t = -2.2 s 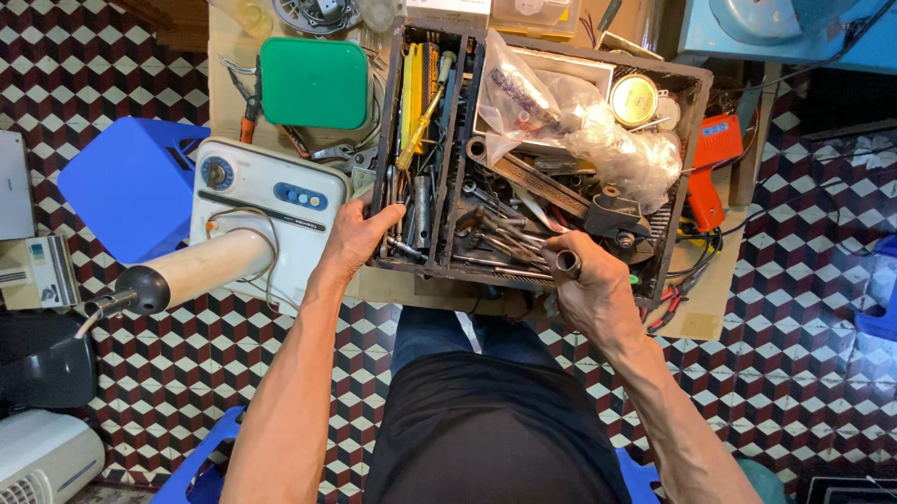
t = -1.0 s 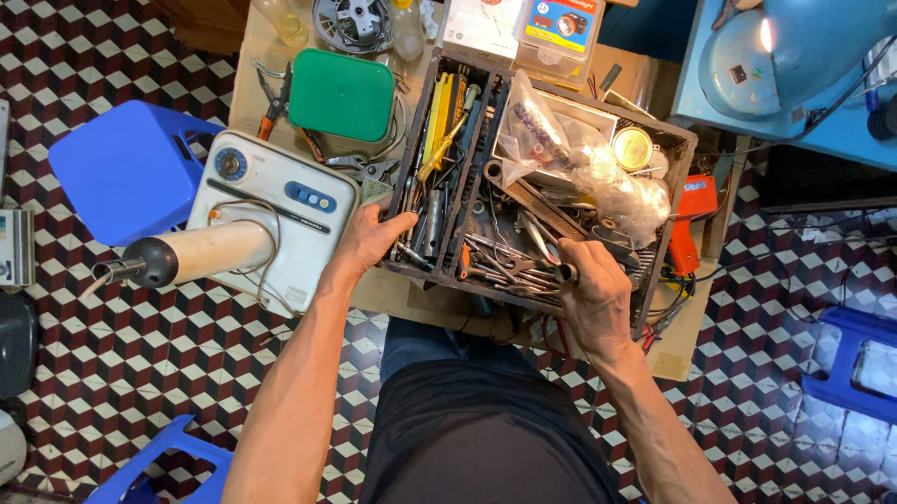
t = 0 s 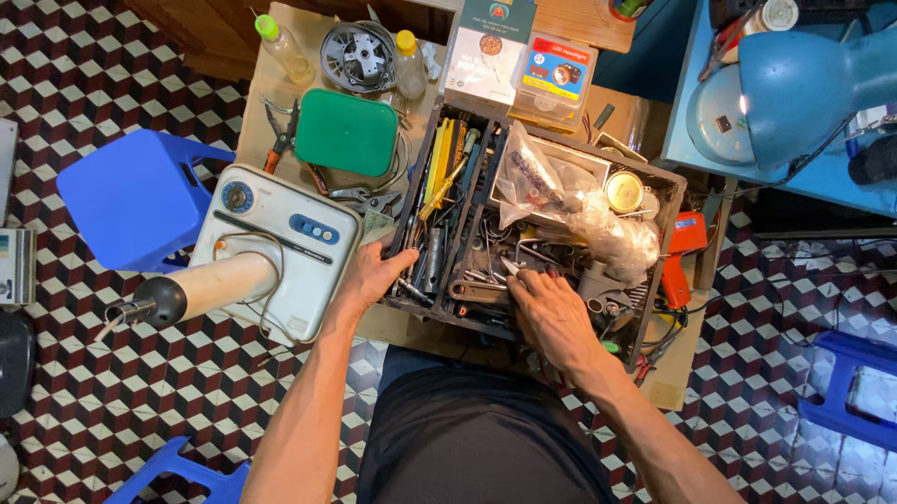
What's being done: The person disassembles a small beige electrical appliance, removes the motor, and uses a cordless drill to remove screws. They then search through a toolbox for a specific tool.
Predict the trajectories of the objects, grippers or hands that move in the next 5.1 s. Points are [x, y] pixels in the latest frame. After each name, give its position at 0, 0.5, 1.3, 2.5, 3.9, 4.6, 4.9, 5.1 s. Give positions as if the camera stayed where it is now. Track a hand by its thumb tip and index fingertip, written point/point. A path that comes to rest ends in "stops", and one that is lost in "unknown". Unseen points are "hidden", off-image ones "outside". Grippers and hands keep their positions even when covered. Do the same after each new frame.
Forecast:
large rusty adjustable wrench: [505, 295] [525, 288] stops
crumpled clear bag of pale parts: [617, 238] [617, 238] [617, 238] [617, 238] [617, 238] [624, 234] [656, 196] [665, 182]
small screwdriver with yellowish handle: hidden hidden hidden hidden hidden hidden [627, 240] [647, 230]
right hand: [525, 308]/[515, 277] [555, 260]/[539, 237] [570, 265]/[562, 236] [561, 253]/[546, 234] [584, 280]/[590, 265] [596, 264]/[600, 261] [634, 246]/[640, 232] [666, 229]/[667, 230]

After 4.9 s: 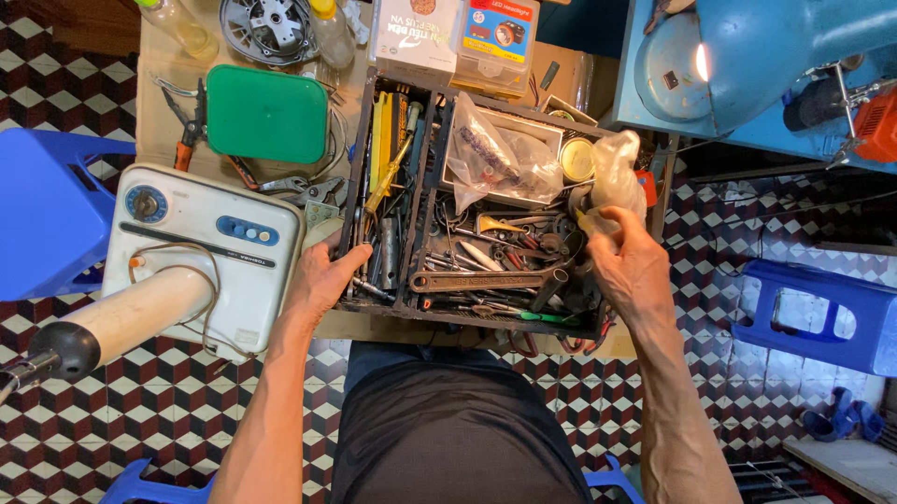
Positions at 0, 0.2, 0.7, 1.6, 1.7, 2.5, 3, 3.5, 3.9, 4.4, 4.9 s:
dark plastic toolbox tray: [488, 207] [486, 207] [490, 212] [481, 220] [482, 219] [475, 217] [465, 216] [474, 218] [483, 221] [469, 214] [456, 217]
large rusty adjustable wrench: [495, 281] [495, 281] [495, 281] [495, 281] [495, 281] [495, 281] [495, 281] [495, 281] [489, 264] [494, 233] [494, 233]
small screwdriver with yellowish handle: [590, 224] [611, 215] [552, 243] [530, 244] [534, 241] [598, 269] [578, 318] [567, 340] [490, 293] [617, 332] [570, 337]
left hand: [366, 248]/[363, 243] [362, 249]/[362, 245] [368, 245]/[364, 240] [361, 248]/[356, 242] [363, 247]/[355, 244] [357, 243]/[352, 240] [353, 233]/[345, 237] [356, 242]/[348, 242] [357, 250]/[350, 248] [355, 239]/[349, 238] [350, 239]/[341, 242]
right hand: [598, 231]/[602, 214] [630, 214]/[630, 212] [555, 244]/[565, 238] [542, 246]/[540, 248] [545, 241]/[541, 239] [608, 273]/[597, 271] [579, 318]/[582, 313] [551, 342]/[564, 324] [481, 296]/[487, 274] [627, 333]/[617, 322] [564, 330]/[564, 318]

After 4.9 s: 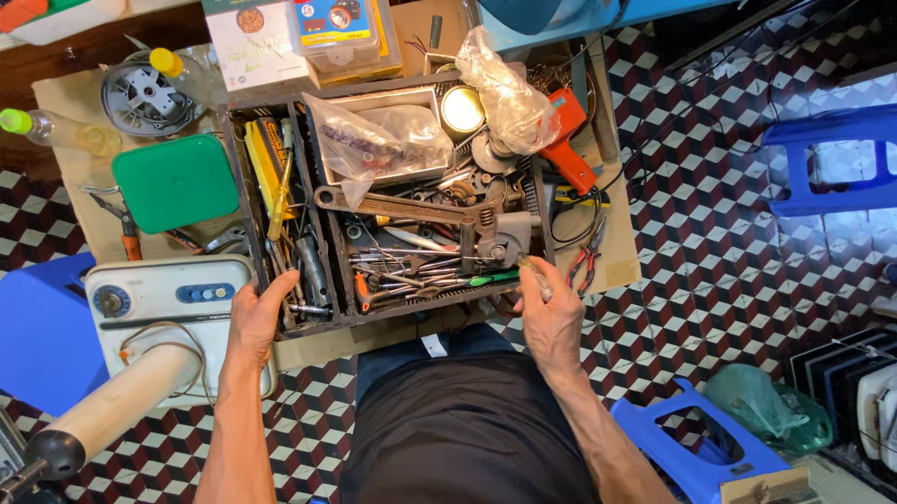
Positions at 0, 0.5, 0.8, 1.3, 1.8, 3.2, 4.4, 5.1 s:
dark plastic toolbox tray: [390, 206] [383, 203] [384, 201] [393, 199] [420, 205] [396, 200] [376, 208] [373, 204]
small screwdriver with yellowish handle: [535, 277] [521, 282] [544, 230] [565, 256] [435, 290] [314, 332] [272, 270] [294, 288]
gray metal bracket: [510, 237] [510, 237] [499, 209] [460, 165] stops
silver socket tube: [314, 272] [314, 272] [314, 272] [314, 272] [314, 272] [290, 279] [261, 282] [256, 274]
left hand: [291, 275]/[294, 278] [289, 274]/[289, 274] [291, 275]/[292, 274] [296, 275]/[296, 272] [312, 284]/[315, 276] [304, 286]/[308, 278] [287, 289]/[298, 255] [284, 282]/[296, 251]
right hand: [522, 274]/[524, 260] [517, 294]/[521, 270] [544, 227]/[533, 224] [566, 249]/[559, 253] [446, 295]/[441, 277] [327, 344]/[331, 323] [297, 291]/[291, 263] [311, 293]/[320, 276]

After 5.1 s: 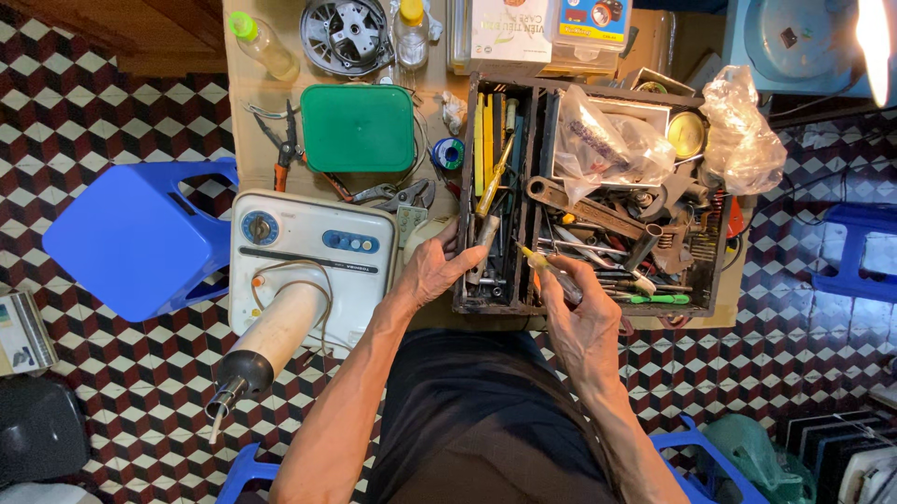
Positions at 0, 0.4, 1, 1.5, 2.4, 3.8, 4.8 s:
dark plastic toolbox tray: [591, 200] [596, 197] [594, 202] [595, 203] [584, 194] [573, 196] [589, 196]
large rusty adjustable wrench: [605, 217] [605, 217] [605, 217] [605, 217] [605, 217] [605, 217] [588, 194]
crumpled clear bag of pale parts: [740, 134] [740, 134] [740, 134] [740, 134] [740, 134] [840, 145] [559, 221]
small screwdriver with yellowish handle: [549, 272] [526, 270] [535, 245] [528, 249] [514, 264] stops
silver socket tube: [484, 244] [509, 237] stops
left hand: [482, 254]/[475, 222] [474, 254]/[475, 222] [472, 259]/[477, 243] [475, 261]/[474, 237] [458, 247]/[460, 225] [461, 240]/[459, 215] [465, 239]/[464, 217]
right hand: [543, 276]/[548, 262] [511, 269]/[520, 255] [516, 241]/[517, 236] [508, 243]/[505, 234] [499, 259]/[509, 235] [800, 160]/[796, 145] [576, 217]/[599, 193]

